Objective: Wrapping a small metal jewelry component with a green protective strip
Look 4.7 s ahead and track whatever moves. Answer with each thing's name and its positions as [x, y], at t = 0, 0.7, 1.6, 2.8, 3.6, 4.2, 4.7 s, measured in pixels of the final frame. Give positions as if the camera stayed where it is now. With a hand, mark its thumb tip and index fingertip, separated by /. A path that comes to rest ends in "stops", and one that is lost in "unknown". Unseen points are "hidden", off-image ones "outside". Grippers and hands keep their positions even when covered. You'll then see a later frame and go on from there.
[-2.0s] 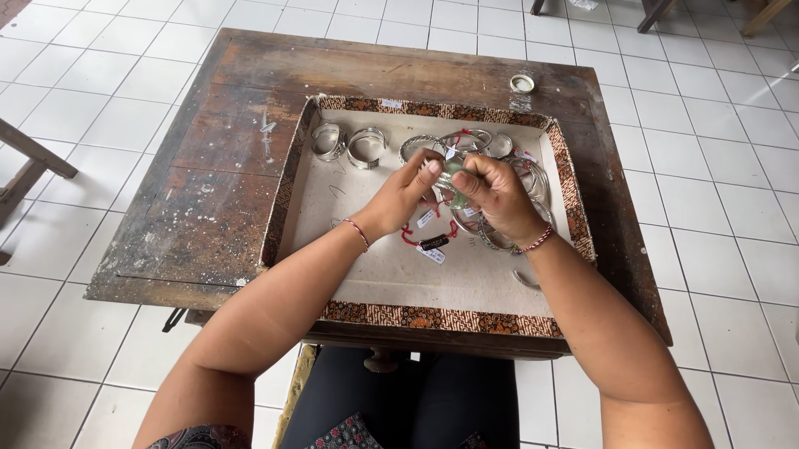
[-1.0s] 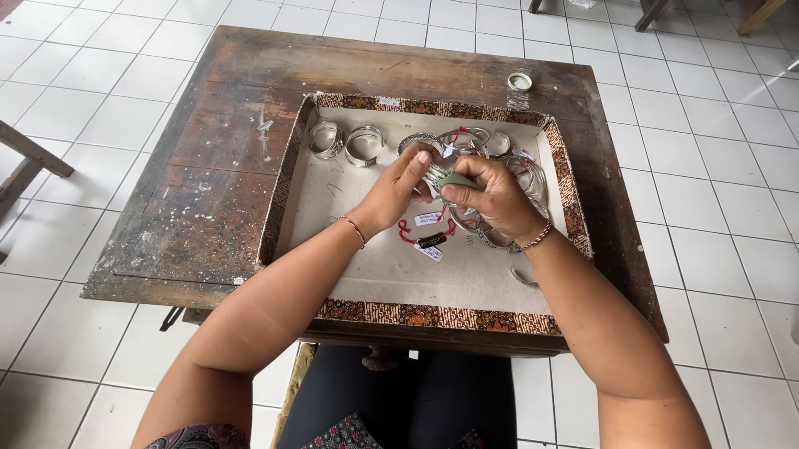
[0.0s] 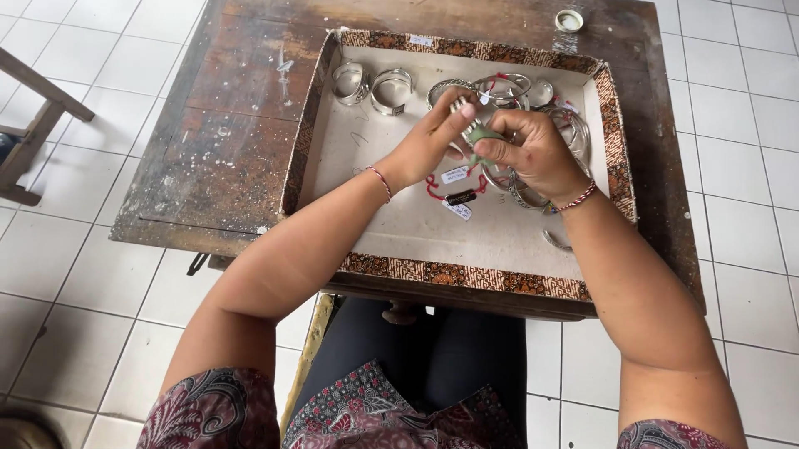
ridged silver cuff bracelet: [466, 121] [469, 116] [469, 122] [461, 110] [463, 116] [457, 107] [469, 119]
left hand: [472, 108]/[479, 99] [450, 87]/[478, 99] [457, 93]/[476, 103] [450, 91]/[469, 102] [466, 104]/[475, 104] [470, 101]/[473, 95] [456, 93]/[475, 105]
right hand: [474, 143]/[491, 152] [480, 133]/[492, 144] [473, 144]/[490, 153] [479, 128]/[482, 130] [485, 121]/[490, 141] [480, 127]/[484, 125] [494, 122]/[493, 130]

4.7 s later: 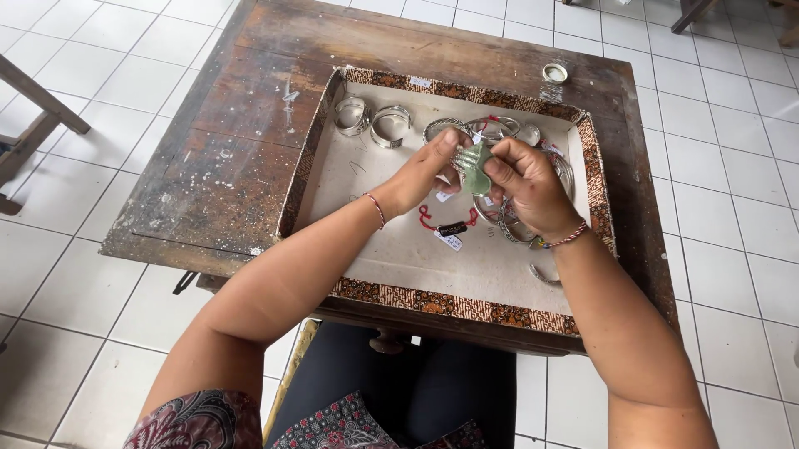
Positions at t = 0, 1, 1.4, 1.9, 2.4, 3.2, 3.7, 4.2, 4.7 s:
small green strip: [477, 170] [462, 188] [466, 186] [466, 191] [470, 188] [463, 181] [466, 175] [471, 160] [466, 169]
left hand: [454, 133]/[470, 144] [463, 137]/[458, 139] [468, 145]/[469, 150] [465, 142]/[467, 154] [467, 142]/[473, 152] [457, 135]/[461, 150] [463, 139]/[466, 135] [455, 137]/[461, 136] [464, 133]/[457, 134]
right hand: [488, 161]/[487, 168] [472, 170]/[479, 188] [474, 168]/[478, 186] [479, 164]/[482, 188] [477, 165]/[485, 185] [474, 162]/[472, 180] [474, 167]/[471, 169] [475, 170]/[484, 144] [473, 171]/[474, 175]

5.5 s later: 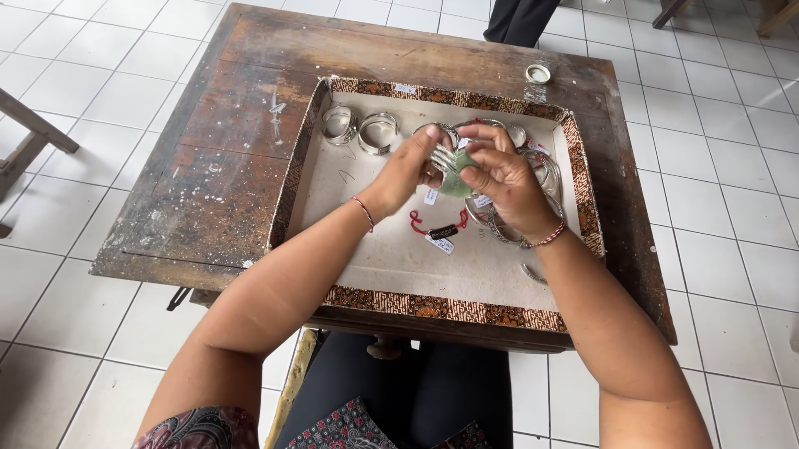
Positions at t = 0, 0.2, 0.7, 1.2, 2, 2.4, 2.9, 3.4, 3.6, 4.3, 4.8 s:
left hand: [433, 125]/[452, 144] [453, 142]/[452, 136] [449, 141]/[448, 144] [450, 142]/[445, 133] [433, 129]/[453, 152] [446, 140]/[460, 141] [441, 135]/[460, 147] [437, 129]/[455, 145] [457, 148]/[462, 152] [438, 128]/[457, 151] [438, 131]/[453, 154]
right hand: [460, 170]/[455, 171] [458, 176]/[457, 185] [455, 180]/[460, 191] [456, 180]/[462, 187] [461, 177]/[468, 189] [460, 175]/[468, 189] [461, 178]/[468, 192] [460, 180]/[469, 189] [457, 180]/[466, 192] stops

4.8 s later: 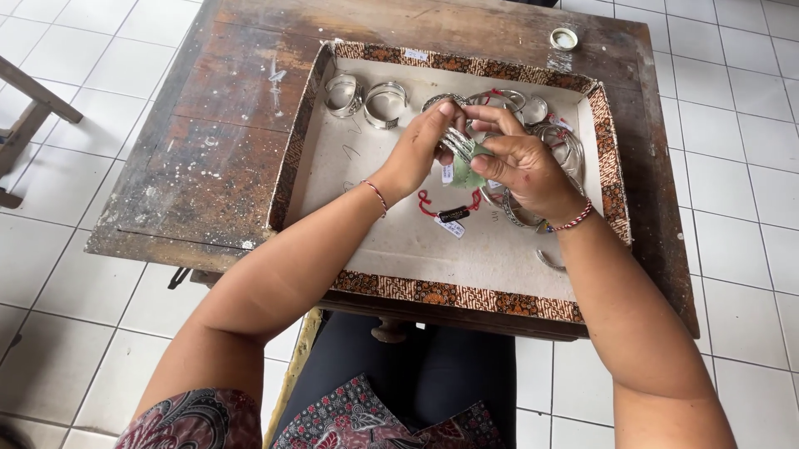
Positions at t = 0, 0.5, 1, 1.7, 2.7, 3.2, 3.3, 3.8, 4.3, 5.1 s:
small green strip: [468, 167] [469, 172] [465, 175] [465, 165] [466, 162] [481, 153] [481, 154] [467, 165] [471, 165] [462, 164]
left hand: [450, 103]/[466, 129] [469, 125]/[472, 117] [485, 130]/[491, 122] [450, 101]/[466, 128] [455, 107]/[462, 131] [456, 108]/[462, 133] [457, 108]/[460, 133] [457, 106]/[459, 134] [455, 108]/[457, 135] [464, 121]/[463, 128]
right hand: [471, 162]/[476, 174] [467, 165]/[468, 182] [469, 161]/[469, 176] [469, 163]/[467, 173] [472, 162]/[470, 173] [494, 143]/[482, 162] [496, 142]/[482, 164] [487, 149]/[472, 149] [493, 155]/[474, 150] [470, 155]/[472, 157]

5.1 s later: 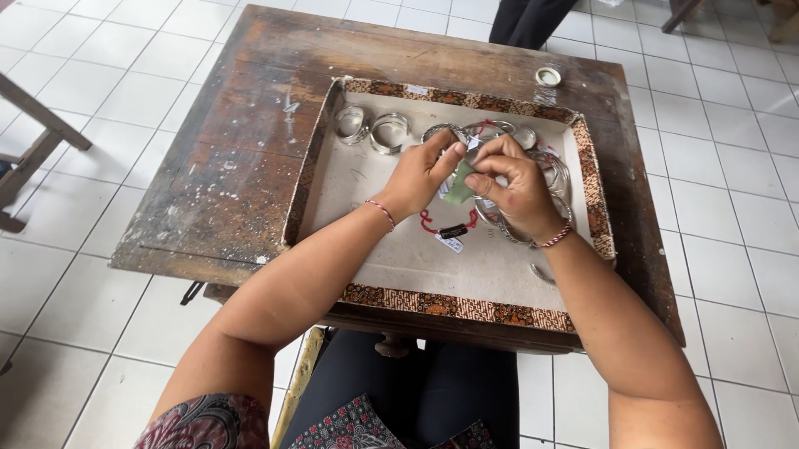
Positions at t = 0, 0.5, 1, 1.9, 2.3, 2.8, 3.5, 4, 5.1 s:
ridged silver cuff bracelet: [463, 163] [462, 159] [464, 166] [445, 160] [459, 146] [457, 150] [460, 156] [455, 156] [454, 154]
small green strip: [459, 185] [459, 187] [456, 190] [458, 190] [477, 168] [475, 173] [475, 177] [472, 183] [471, 183]
left hand: [460, 147]/[459, 153] [462, 148]/[454, 145] [462, 159]/[465, 163] [439, 124]/[455, 157] [457, 152]/[458, 142] [460, 149]/[467, 142] [455, 137]/[467, 140] [468, 153]/[471, 145] [463, 146]/[466, 147]
right hand: [466, 177]/[468, 178] [465, 179]/[471, 185] [462, 184]/[470, 190] [462, 187]/[462, 191] [483, 157]/[478, 168] [479, 166]/[477, 174] [475, 168]/[474, 174] [473, 170]/[473, 180] [467, 174]/[473, 182]

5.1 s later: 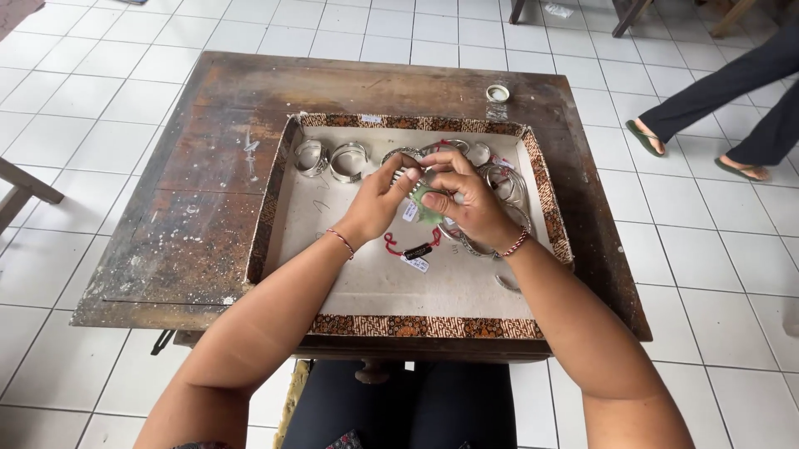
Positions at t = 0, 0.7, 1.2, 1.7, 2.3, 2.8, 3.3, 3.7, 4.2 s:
ridged silver cuff bracelet: [408, 178] [419, 180] [413, 180] [419, 184] stops

